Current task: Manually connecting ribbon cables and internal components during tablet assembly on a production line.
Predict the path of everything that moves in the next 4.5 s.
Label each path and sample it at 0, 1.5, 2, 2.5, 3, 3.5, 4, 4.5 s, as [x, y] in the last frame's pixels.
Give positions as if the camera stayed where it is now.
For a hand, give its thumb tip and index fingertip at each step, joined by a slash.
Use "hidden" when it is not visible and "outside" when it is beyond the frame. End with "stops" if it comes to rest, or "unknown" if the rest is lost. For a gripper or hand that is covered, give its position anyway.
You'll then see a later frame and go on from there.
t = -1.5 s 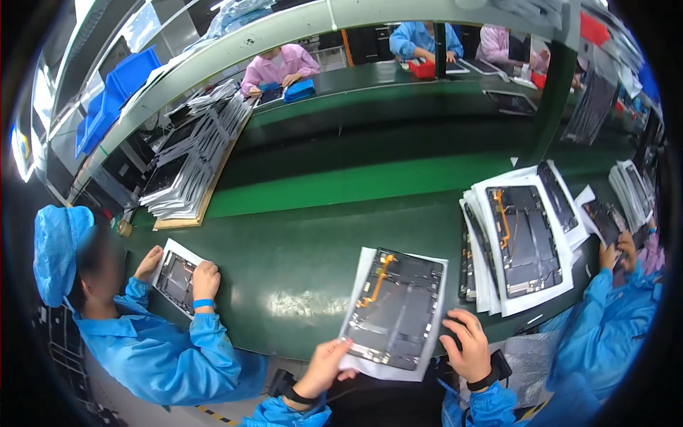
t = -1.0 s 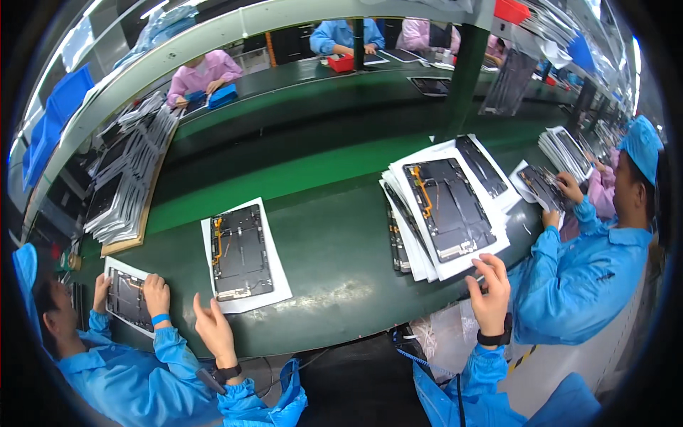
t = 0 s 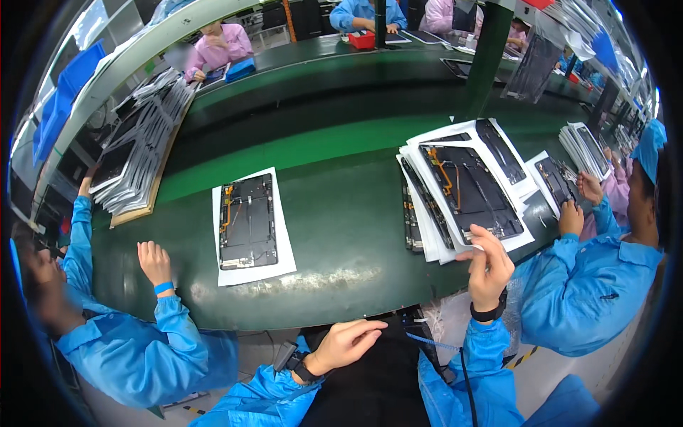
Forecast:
open tablet chassis on white sheet: [471, 192] [366, 307] stops
thin copper-colored ribbon cable: hidden [359, 310] [358, 323] [356, 323] [357, 328] [356, 324] [353, 320] [362, 314]
left hand: [377, 333]/[384, 323] [357, 335]/[364, 325] [353, 328]/[364, 330] [356, 338]/[363, 331] [352, 342]/[359, 338] [354, 334]/[356, 337] [354, 333]/[350, 314] [352, 337]/[350, 315]
right hand: [477, 244]/[475, 239] [365, 291]/[368, 286] [361, 341]/[357, 331] [365, 331]/[361, 323] [390, 313]/[388, 310] [438, 322]/[440, 319] [366, 319]/[362, 312] [379, 286]/[379, 278]

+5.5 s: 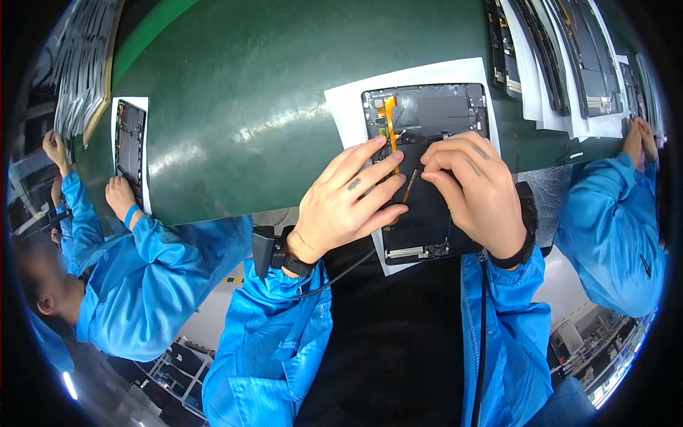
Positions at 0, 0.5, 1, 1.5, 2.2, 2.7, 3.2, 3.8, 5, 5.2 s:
open tablet chassis on white sheet: [429, 171] [429, 171] [429, 171] [429, 171] [429, 171] [429, 171] [429, 171] [428, 170] [404, 105] [404, 105]
thin copper-colored ribbon cable: [409, 190] [411, 187] [414, 176] [413, 176] [415, 171] [420, 156] [423, 148] hidden [379, 105] [379, 105]
black ribbon cable with white backing: [448, 222] [448, 222] [448, 222] [448, 222] [448, 222] [448, 222] [448, 222] [448, 189] [443, 223] [437, 209]
left hand: [396, 209]/[398, 179] [396, 210]/[396, 181] [393, 221]/[404, 194] [392, 221]/[403, 194] [401, 211]/[414, 174] [409, 203]/[420, 162] [408, 189]/[421, 152] [405, 183]/[421, 142] [356, 214]/[351, 215] [421, 269]/[431, 257]
right hand: [431, 174]/[437, 165] [431, 154]/[435, 140] [424, 141]/[441, 122] [423, 142]/[439, 125] [426, 139]/[443, 121] [426, 142]/[444, 121] [431, 134]/[435, 118] [456, 147]/[459, 124] [457, 284]/[450, 283] [435, 269]/[430, 269]

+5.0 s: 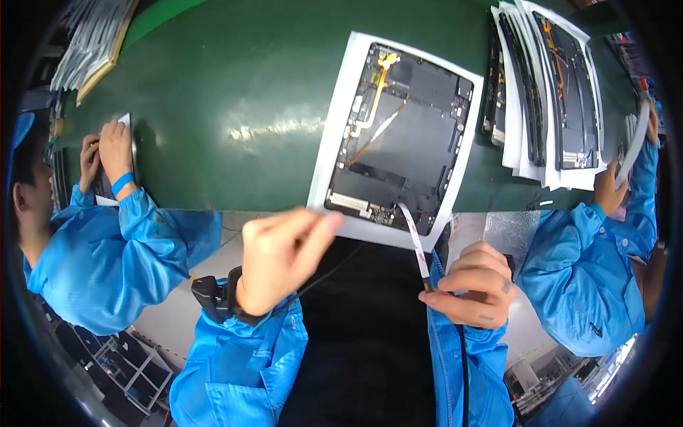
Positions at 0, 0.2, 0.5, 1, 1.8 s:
black ribbon cable with white backing: [417, 246] [412, 233] [402, 229] [400, 225] [394, 212]
left hand: [341, 226]/[335, 227] [393, 284]/[404, 274] [391, 267]/[400, 256] [391, 263]/[400, 245] [380, 259]/[395, 241]
right hand: [424, 300]/[421, 297] [405, 286]/[403, 283] [401, 275]/[405, 261] [412, 250]/[413, 240] [406, 241]/[405, 230]

